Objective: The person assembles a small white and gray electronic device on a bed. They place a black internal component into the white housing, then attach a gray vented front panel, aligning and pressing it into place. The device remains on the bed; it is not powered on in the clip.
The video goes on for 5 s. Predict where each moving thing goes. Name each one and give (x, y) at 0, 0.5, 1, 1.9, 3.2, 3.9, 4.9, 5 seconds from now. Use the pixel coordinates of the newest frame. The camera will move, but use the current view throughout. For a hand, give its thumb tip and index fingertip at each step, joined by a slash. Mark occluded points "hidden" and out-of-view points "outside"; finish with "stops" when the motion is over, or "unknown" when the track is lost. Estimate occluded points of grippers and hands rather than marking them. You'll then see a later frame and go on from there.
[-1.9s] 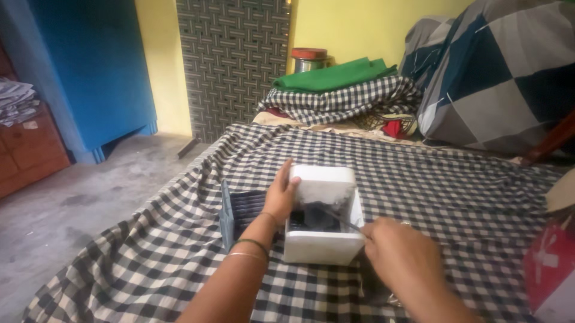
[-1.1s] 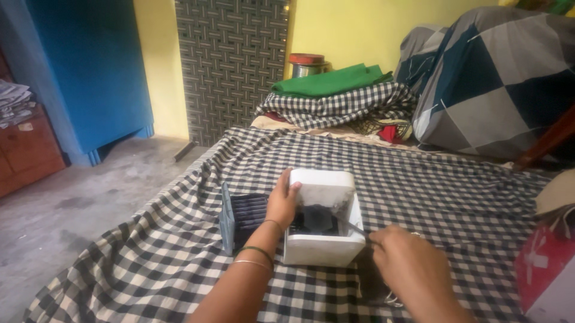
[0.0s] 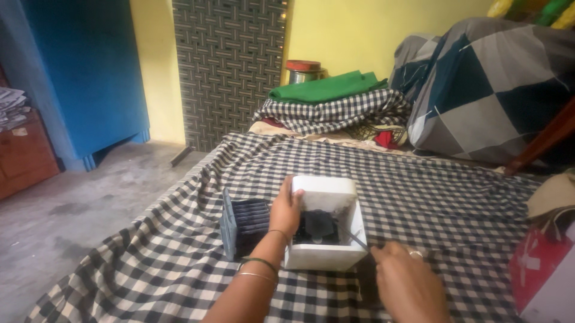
long thin dark tool: (360, 242) (359, 242) (361, 243) (360, 250) (364, 227) (361, 242) (360, 248) (360, 247)
right hand: (379, 267)/(373, 252) (377, 266)/(372, 252) (377, 264)/(376, 252) (368, 262)/(362, 256) (383, 246)/(382, 237) (373, 254)/(369, 246) (372, 261)/(366, 253) (374, 255)/(369, 253)

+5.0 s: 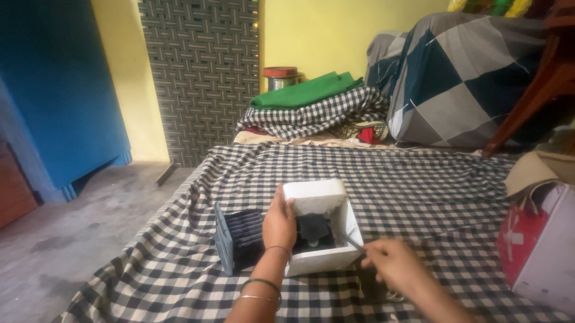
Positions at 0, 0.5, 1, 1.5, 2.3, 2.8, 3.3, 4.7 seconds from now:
long thin dark tool: (357, 245) (361, 248) (362, 249) (360, 249) (360, 249) (362, 251) (361, 252) (360, 230)
right hand: (371, 251)/(366, 250) (378, 255)/(369, 261) (377, 257)/(368, 255) (375, 258)/(366, 258) (377, 258)/(368, 257) (378, 259)/(370, 258) (375, 262)/(364, 264) (381, 247)/(375, 233)

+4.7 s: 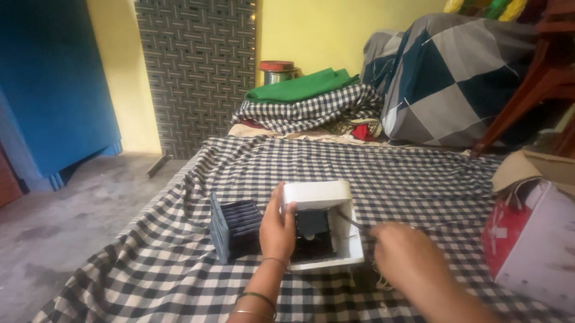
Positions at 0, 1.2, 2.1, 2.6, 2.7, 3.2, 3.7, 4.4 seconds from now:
long thin dark tool: (358, 225) (346, 221) (337, 216) (346, 217) (345, 216) (345, 215) (343, 215) (365, 236)
right hand: (378, 242)/(372, 229) (360, 233)/(361, 226) (362, 220)/(362, 220) (367, 222)/(365, 216) (367, 222)/(366, 215) (368, 219)/(367, 216) (366, 220)/(364, 214) (395, 246)/(392, 239)

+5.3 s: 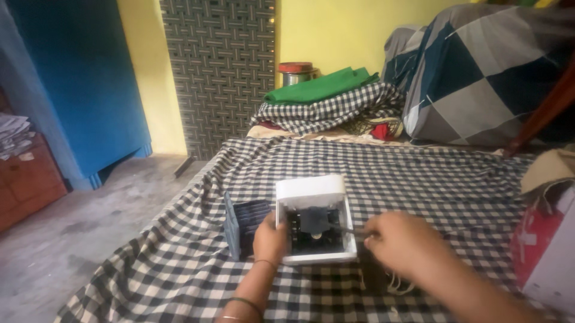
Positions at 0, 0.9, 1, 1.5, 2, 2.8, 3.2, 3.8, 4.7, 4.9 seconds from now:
white plastic device housing: (314, 220) (316, 232) (314, 231) (307, 224) (310, 215) (310, 212) (310, 212) (341, 236) (328, 215) (326, 205)
long thin dark tool: (354, 231) (345, 230) (340, 229) (328, 226) (331, 222) (352, 222) (360, 222) (393, 245) (433, 211) (407, 232)
left hand: (284, 220)/(279, 212) (284, 218)/(288, 213) (282, 217)/(286, 211) (276, 216)/(280, 211) (276, 215)/(276, 210) (282, 202)/(277, 208) (285, 202)/(279, 210) (304, 227)/(299, 202) (296, 209)/(293, 189) (295, 197)/(293, 181)
right hand: (368, 243)/(367, 235) (367, 246)/(367, 235) (359, 245)/(358, 237) (349, 241)/(346, 231) (346, 237)/(347, 229) (366, 238)/(370, 225) (381, 242)/(383, 233) (431, 266)/(432, 257) (470, 253)/(460, 241) (430, 258)/(426, 247)

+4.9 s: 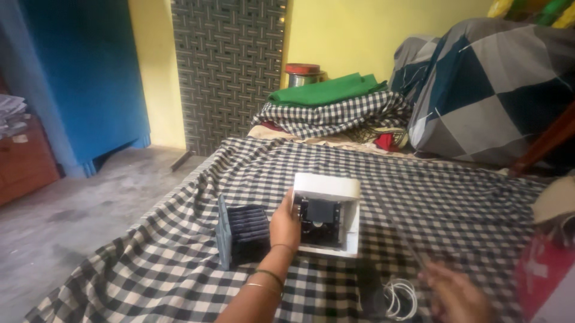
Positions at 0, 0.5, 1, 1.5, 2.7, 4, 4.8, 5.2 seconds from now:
white plastic device housing: (326, 215) (320, 222) (319, 226) (327, 222) (325, 216) (322, 207) stops
long thin dark tool: (410, 249) (414, 275) (423, 262) (352, 262) (310, 248) hidden hidden hidden
left hand: (293, 205)/(292, 187) (289, 210)/(287, 191) (288, 216)/(285, 197) (302, 212)/(299, 200) (300, 213)/(292, 206) (296, 218)/(297, 207) stops
right hand: (433, 280)/(429, 267) (420, 281)/(425, 273) (435, 277)/(440, 268) (382, 280)/(379, 269) (320, 250)/(326, 250) (312, 238)/(308, 231) (301, 231)/(302, 229) (319, 237)/(320, 235)

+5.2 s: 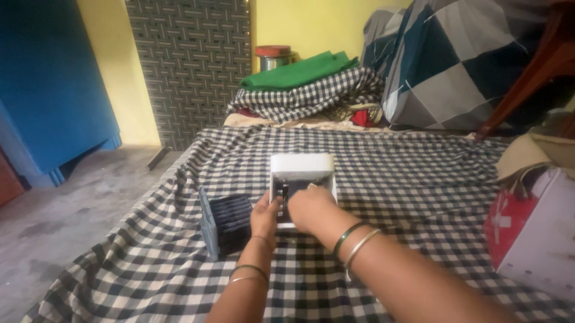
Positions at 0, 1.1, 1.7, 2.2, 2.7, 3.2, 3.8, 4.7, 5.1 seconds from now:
white plastic device housing: (303, 187) (304, 188) (312, 203) (317, 209) (315, 199) (314, 200) (314, 203) (308, 200) (309, 201)
long thin dark tool: hidden hidden (328, 194) (334, 191) (339, 187) (336, 185) (324, 186) hidden hidden
left hand: (281, 199)/(280, 189) (274, 205)/(275, 205) (285, 212)/(274, 196) (296, 206)/(297, 155) (296, 188)/(313, 157) (298, 190)/(313, 158) (297, 189)/(311, 162) (314, 186)/(301, 164) (317, 188)/(301, 164)
right hand: (302, 215)/(303, 214) (267, 211)/(273, 209) (341, 198)/(338, 196) (360, 182)/(357, 188) (359, 188)/(354, 192) (357, 189)/(353, 192) (344, 185)/(343, 188) (320, 196)/(320, 197) (324, 201)/(325, 199)

